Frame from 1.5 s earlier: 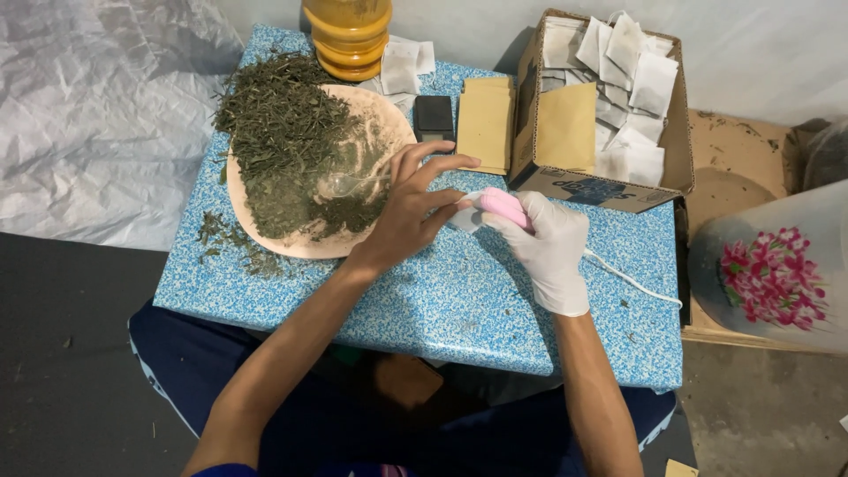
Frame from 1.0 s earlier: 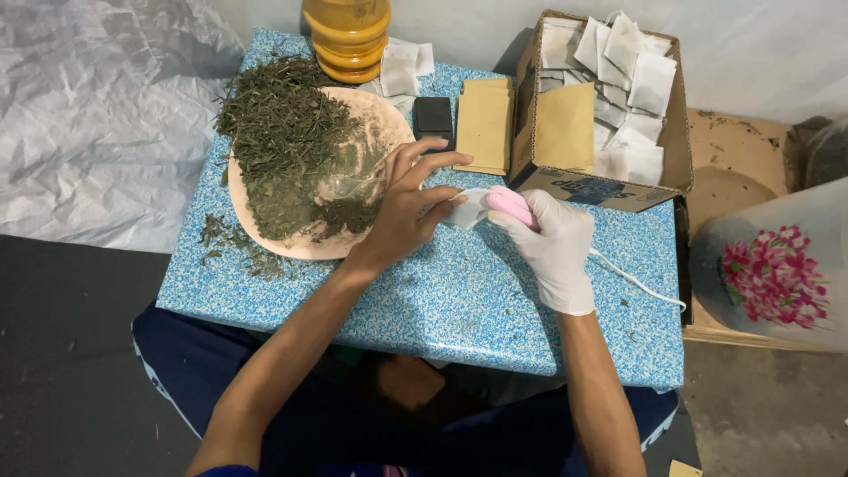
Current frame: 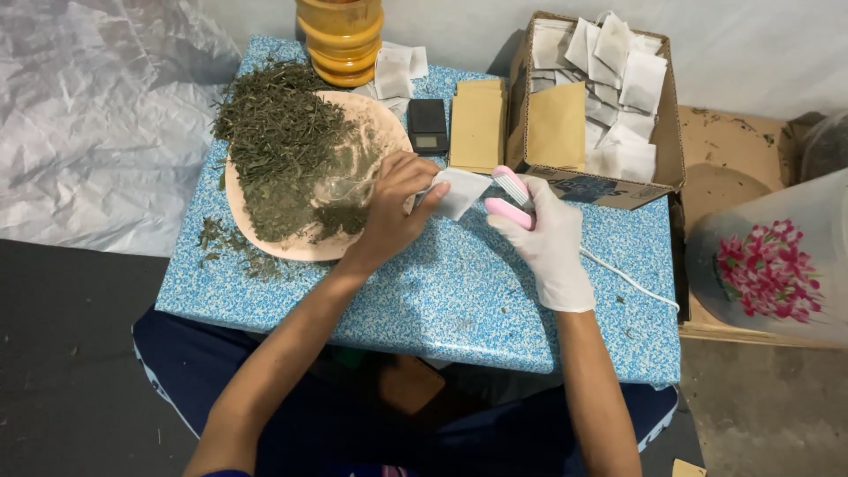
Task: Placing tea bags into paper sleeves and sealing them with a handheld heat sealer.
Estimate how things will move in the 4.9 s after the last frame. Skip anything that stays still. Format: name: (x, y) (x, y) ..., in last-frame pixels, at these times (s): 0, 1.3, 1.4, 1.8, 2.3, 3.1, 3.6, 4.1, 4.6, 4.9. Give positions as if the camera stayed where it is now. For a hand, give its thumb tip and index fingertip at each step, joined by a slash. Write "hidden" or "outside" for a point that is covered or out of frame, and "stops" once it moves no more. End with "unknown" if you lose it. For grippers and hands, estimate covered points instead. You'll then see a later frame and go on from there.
pink handheld heat sealer: (515, 209) (505, 213) (504, 214) (499, 216) stops
white tea bag: (458, 192) (465, 201) (465, 205) (463, 210) stops
left hand: (447, 185)/(445, 195) (457, 194)/(454, 200) (460, 197)/(457, 204) (465, 204)/(462, 208) stops
right hand: (477, 221)/(513, 181) (465, 226)/(498, 188) (465, 226)/(498, 192) (463, 231)/(496, 198) (462, 230)/(491, 204) (463, 228)/(493, 206) (462, 227)/(493, 206) stops

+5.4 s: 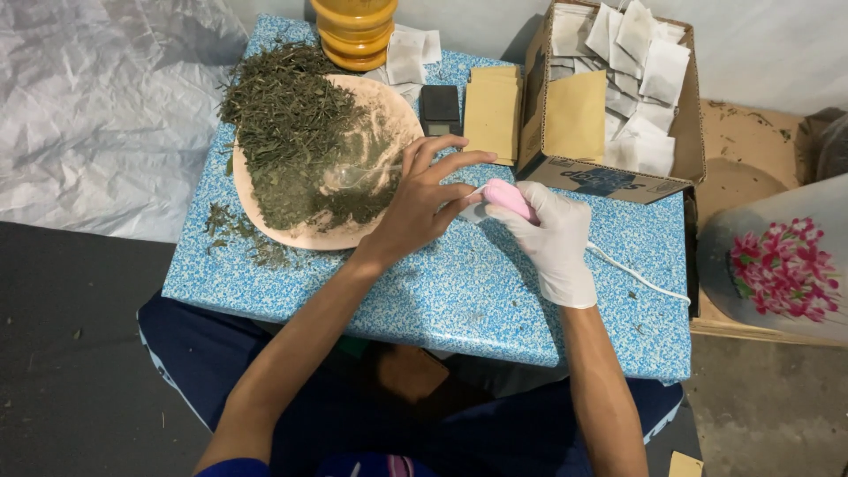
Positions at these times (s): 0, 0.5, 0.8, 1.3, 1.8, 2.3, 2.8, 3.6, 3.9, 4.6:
pink handheld heat sealer: (513, 203) (515, 202) (517, 201) (520, 201) (523, 201) (568, 196) (544, 210) (519, 207) (514, 205) (515, 198)
white tea bag: (476, 205) (476, 205) (475, 203) (474, 197) (472, 192) (437, 155) (463, 184) (457, 177) (452, 174) (462, 188)
left hand: (486, 199)/(478, 201) (484, 195)/(478, 198) (483, 193)/(475, 198) (478, 186)/(472, 192) (472, 182)/(466, 187) (417, 151)/(422, 158) (451, 175)/(453, 182) (445, 168)/(441, 177) (441, 166)/(437, 173) (455, 178)/(449, 191)
right hand: (481, 211)/(512, 200) (485, 211)/(514, 203) (486, 211)/(515, 205) (489, 208)/(516, 201) (493, 209)/(521, 203) (538, 198)/(557, 189) (509, 223)/(539, 180) (487, 216)/(522, 163) (483, 219)/(518, 163) (479, 210)/(505, 158)

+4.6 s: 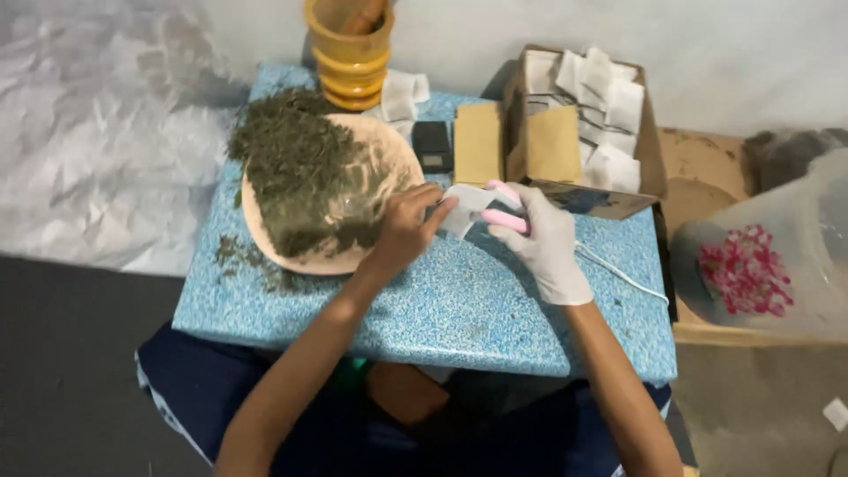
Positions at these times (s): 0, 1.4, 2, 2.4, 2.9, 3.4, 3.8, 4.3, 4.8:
pink handheld heat sealer: (510, 217) (495, 201) (495, 205) (496, 204) (495, 201) (501, 201) (502, 199) (506, 199) (509, 204)
left hand: (457, 201)/(451, 213) (463, 196)/(471, 190) (479, 206)/(483, 203) (478, 205)/(482, 208) (479, 202)/(470, 214) (478, 199)/(468, 212) (478, 195)/(466, 210) (471, 189)/(463, 204) (466, 188)/(460, 200)
right hand: (478, 229)/(499, 182) (468, 213)/(492, 194) (470, 210)/(494, 197) (479, 210)/(498, 200) (477, 205)/(498, 202) (479, 206)/(501, 200) (479, 205)/(502, 201) (484, 205)/(506, 201) (487, 212)/(509, 207)

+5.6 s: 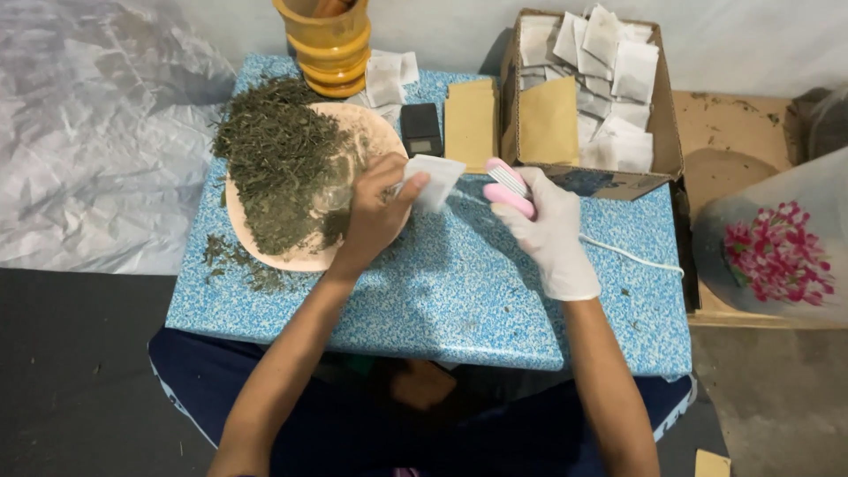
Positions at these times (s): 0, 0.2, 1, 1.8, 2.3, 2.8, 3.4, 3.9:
pink handheld heat sealer: (513, 195) (498, 200) (485, 205) (483, 206) (484, 205) (487, 205) (493, 203) (533, 194)
white tea bag: (432, 180) (449, 196) (456, 219) (457, 218) (455, 215) (454, 209) (449, 204) (399, 156)
left hand: (426, 178)/(426, 191) (445, 192)/(441, 186) (453, 199)/(464, 197) (463, 206)/(462, 206) (461, 203)/(459, 208) (457, 200)/(459, 203) (449, 194)/(452, 196) (387, 157)/(394, 165)
right hand: (485, 206)/(506, 177) (473, 213)/(493, 181) (456, 218)/(478, 192) (457, 217)/(475, 198) (460, 217)/(479, 202) (460, 216)/(480, 201) (467, 215)/(487, 197) (507, 199)/(525, 192)

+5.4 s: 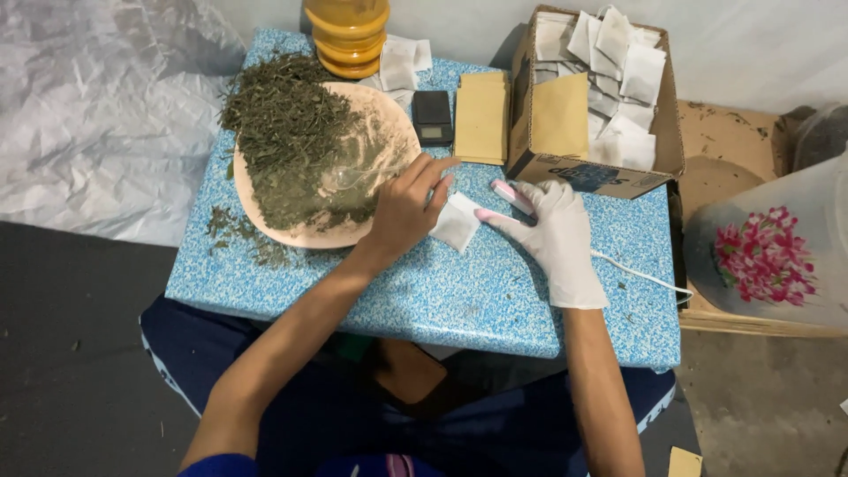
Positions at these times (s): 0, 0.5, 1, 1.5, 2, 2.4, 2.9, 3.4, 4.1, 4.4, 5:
pink handheld heat sealer: (519, 207) (544, 220) stops
brown paper sleeve: (480, 125) (480, 125) (480, 125) (480, 125) (480, 125) (481, 107) (480, 85) (453, 183) (463, 187) (477, 174) (474, 183)
left hand: (450, 177)/(462, 163) (482, 167)/(477, 130) (477, 148)/(484, 115) (475, 148)/(479, 127) (474, 153)/(484, 143) (478, 146)/(484, 130) (446, 93)/(451, 79) (401, 171)/(416, 174) (490, 229)/(474, 205) (500, 213)/(481, 215) (486, 206)/(471, 220)
right hand: (483, 224)/(518, 186) (516, 181)/(515, 141) (464, 151)/(502, 105) (466, 144)/(502, 103) (464, 148)/(504, 99) (460, 158)/(512, 100) (471, 170)/(549, 94) (494, 199)/(496, 180) (490, 202)/(500, 202) (481, 221)/(490, 210) (479, 221)/(485, 214)

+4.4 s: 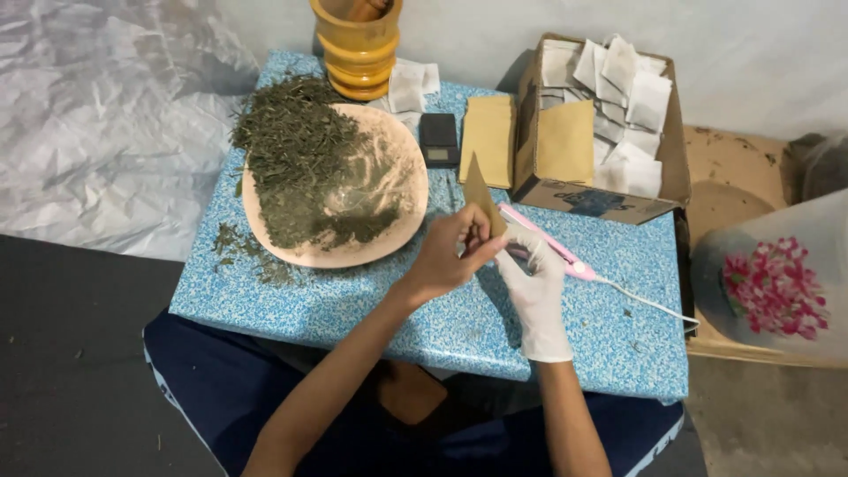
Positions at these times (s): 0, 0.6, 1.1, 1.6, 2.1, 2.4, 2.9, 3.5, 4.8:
brown paper sleeve: (481, 199) (477, 209) (474, 206) (477, 211) (500, 194) (493, 195) (476, 196) (465, 196) (473, 220)
left hand: (503, 239)/(485, 240) (489, 231)/(475, 244) (485, 232)/(480, 247) (497, 239)/(473, 247) (473, 210)/(473, 208) (477, 216)/(479, 212) (459, 204)/(461, 207) (489, 237)/(480, 236) (480, 243)/(468, 251)
right hand: (484, 245)/(493, 235) (482, 245)/(488, 238) (483, 246)/(489, 241) (483, 245)/(487, 245) (485, 246)/(488, 214) (481, 244)/(487, 212) (488, 241)/(484, 201) (478, 249)/(491, 218) (494, 237)/(493, 218)

